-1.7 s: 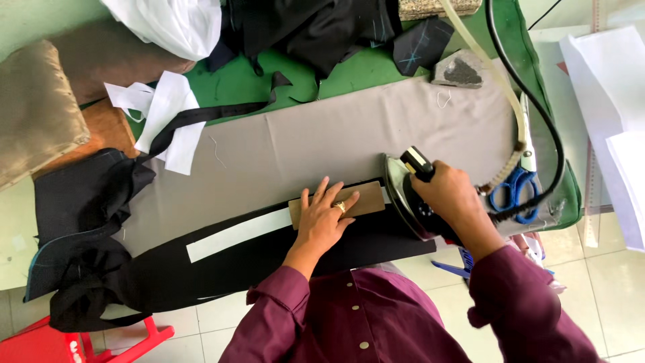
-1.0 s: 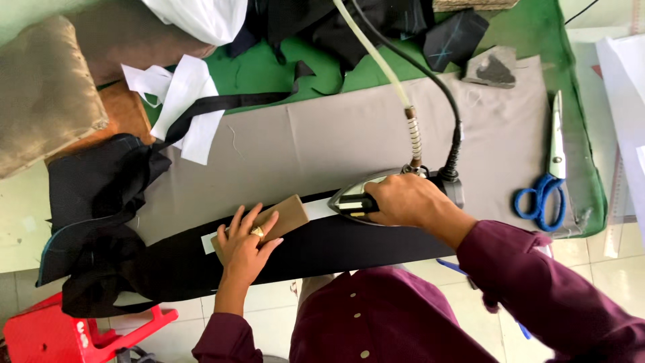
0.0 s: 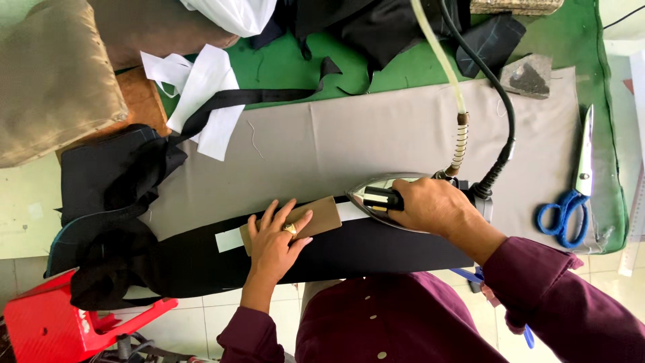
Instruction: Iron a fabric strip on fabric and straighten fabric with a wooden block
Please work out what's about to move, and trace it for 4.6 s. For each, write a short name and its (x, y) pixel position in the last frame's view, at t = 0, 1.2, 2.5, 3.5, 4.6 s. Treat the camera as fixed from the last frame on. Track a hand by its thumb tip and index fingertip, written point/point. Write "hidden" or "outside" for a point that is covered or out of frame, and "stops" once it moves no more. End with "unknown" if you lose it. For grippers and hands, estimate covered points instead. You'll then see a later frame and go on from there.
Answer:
steam iron with black handle: (417, 204) (320, 226) (474, 246) (488, 212) (379, 214)
rectangular wooden block: (291, 225) (229, 232) (372, 208) (363, 209) (260, 225)
left hand: (310, 237)/(312, 216) (242, 245)/(229, 223) (384, 226)/(396, 202) (377, 228)/(388, 203) (449, 271)/(454, 265)
right hand: (390, 212)/(401, 197) (279, 240)/(310, 231) (468, 216)/(485, 228) (477, 183)/(494, 190) (347, 250)/(363, 217)

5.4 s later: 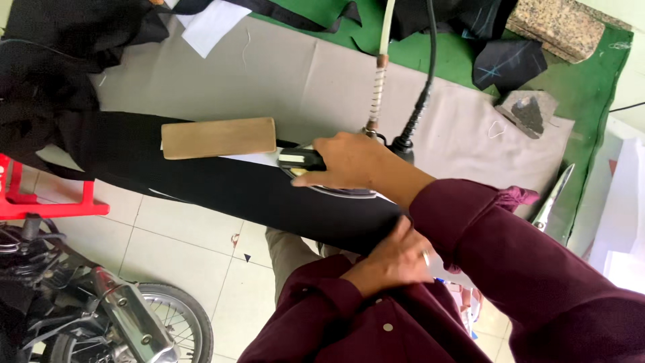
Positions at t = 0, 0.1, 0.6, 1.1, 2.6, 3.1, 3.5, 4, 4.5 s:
steam iron with black handle: (345, 169) (355, 173) (418, 201) (418, 201) (412, 197) (422, 200) (422, 200) (418, 198) (412, 191)
rectangular wooden block: (219, 138) (219, 138) (219, 138) (219, 138) (281, 163) (297, 169) (297, 167) (297, 167) (289, 166)
left hand: (436, 280)/(428, 253) (435, 294)/(429, 274) (343, 221)/(341, 204) (337, 237)/(339, 198) (299, 187)/(312, 157) (315, 192)/(327, 164) (316, 189)/(325, 158) (317, 189)/(326, 158) (310, 184)/(315, 152)
right hand: (294, 186)/(328, 165) (326, 178)/(340, 168) (406, 210)/(413, 200) (409, 216)/(420, 205) (404, 212)/(417, 200) (404, 199)/(415, 193) (405, 195)/(413, 187) (407, 191)/(416, 182) (408, 171)/(422, 169)

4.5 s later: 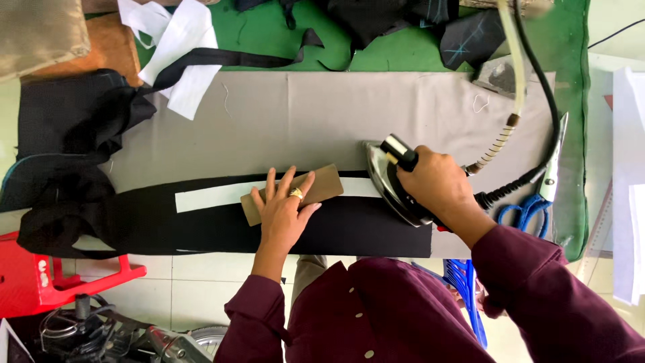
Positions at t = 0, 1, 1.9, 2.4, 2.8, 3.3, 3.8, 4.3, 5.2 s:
steam iron with black handle: (411, 187) (326, 195) (321, 193) (321, 194) (320, 193) (316, 192) (279, 205) (211, 206) (176, 205)
rectangular wooden block: (292, 195) (179, 182) (179, 182) (179, 182) (179, 182) (148, 170) stops
left hand: (316, 205)/(312, 175) (217, 191)/(215, 178) (248, 220)/(256, 203) (250, 220)/(253, 203) (216, 209)/(211, 191) (163, 189)/(143, 173) (214, 226)/(180, 223) (196, 231)/(165, 226) (198, 237)/(152, 225)
right hand: (401, 170)/(415, 164) (305, 207)/(313, 196) (304, 201)/(310, 192) (304, 201)/(310, 192) (302, 202)/(309, 192) (295, 192)/(302, 177) (259, 213)/(268, 200) (184, 213)/(201, 194) (148, 213)/(169, 193)

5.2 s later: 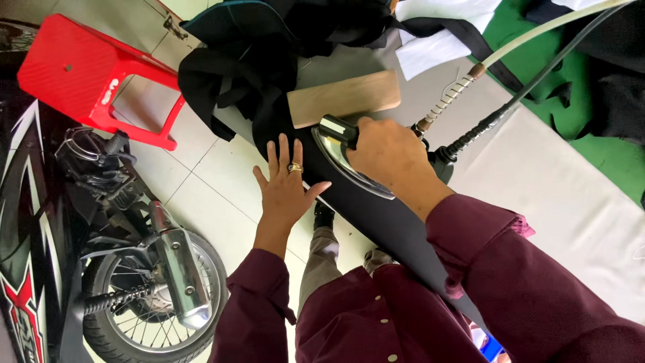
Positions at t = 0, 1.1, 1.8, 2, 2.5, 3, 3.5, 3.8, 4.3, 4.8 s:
right hand: (353, 147)/(369, 139) (348, 144)/(366, 136) (342, 141)/(365, 130) (345, 142)/(365, 131) (345, 140)/(364, 133) (344, 139)/(364, 131) (345, 140)/(365, 128) (344, 137)/(365, 127) (346, 139)/(365, 129) (359, 157)/(377, 152)

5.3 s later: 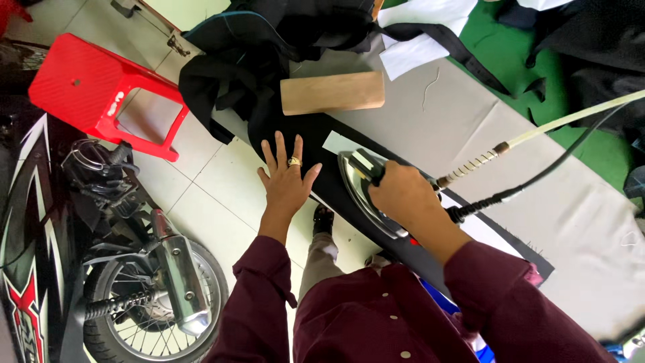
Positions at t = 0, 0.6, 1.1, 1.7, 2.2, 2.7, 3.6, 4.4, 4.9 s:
steam iron with black handle: (388, 194) (367, 170) (367, 164) (453, 218) (492, 237) (534, 280) (584, 306) (542, 274) (535, 316)
rectangular wooden block: (333, 94) (333, 94) (333, 94) (349, 87) (381, 160) (440, 203) (452, 215) (462, 221) (488, 235)
left hand: (318, 165)/(297, 138) (312, 167)/(300, 142) (310, 162)/(301, 144) (353, 107)/(361, 70) (377, 186)/(401, 157) (439, 231)/(467, 206) (452, 242)/(477, 215) (463, 251)/(490, 225) (487, 265)/(517, 244)
right hand: (373, 186)/(390, 171) (351, 160)/(364, 157) (326, 156)/(356, 150) (429, 217)/(435, 216) (484, 213)/(483, 219) (538, 263)/(539, 269) (564, 297)/(562, 293) (548, 256)/(550, 257) (548, 300)/(547, 309)

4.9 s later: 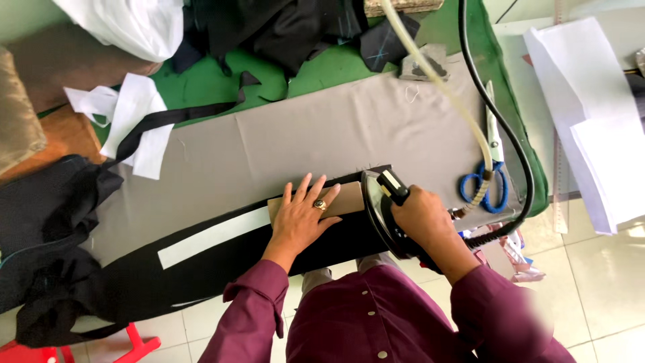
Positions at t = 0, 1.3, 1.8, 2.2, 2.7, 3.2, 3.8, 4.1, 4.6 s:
steam iron with black handle: (401, 217) (392, 203) (389, 178) (355, 189) (327, 196) (318, 198) (266, 225) (226, 241) (176, 261)
rectangular wooden block: (316, 204) (297, 211) (266, 222) (211, 210) (194, 205) stops
left hand: (340, 220)/(340, 187) (325, 221)/(314, 188) (294, 228)/(277, 198) (236, 212)/(224, 190) (267, 228)/(258, 217) (262, 226)/(257, 221) (205, 267)/(174, 267) (187, 278)/(159, 279) (167, 291)/(140, 288)
right hand: (390, 202)/(408, 200) (379, 203)/(391, 192) (375, 188)/(379, 175) (344, 209)/(344, 195) (314, 214)/(317, 203) (305, 214)/(309, 205) (247, 237)/(252, 226) (205, 256)/(210, 239) (153, 272)/(166, 256)

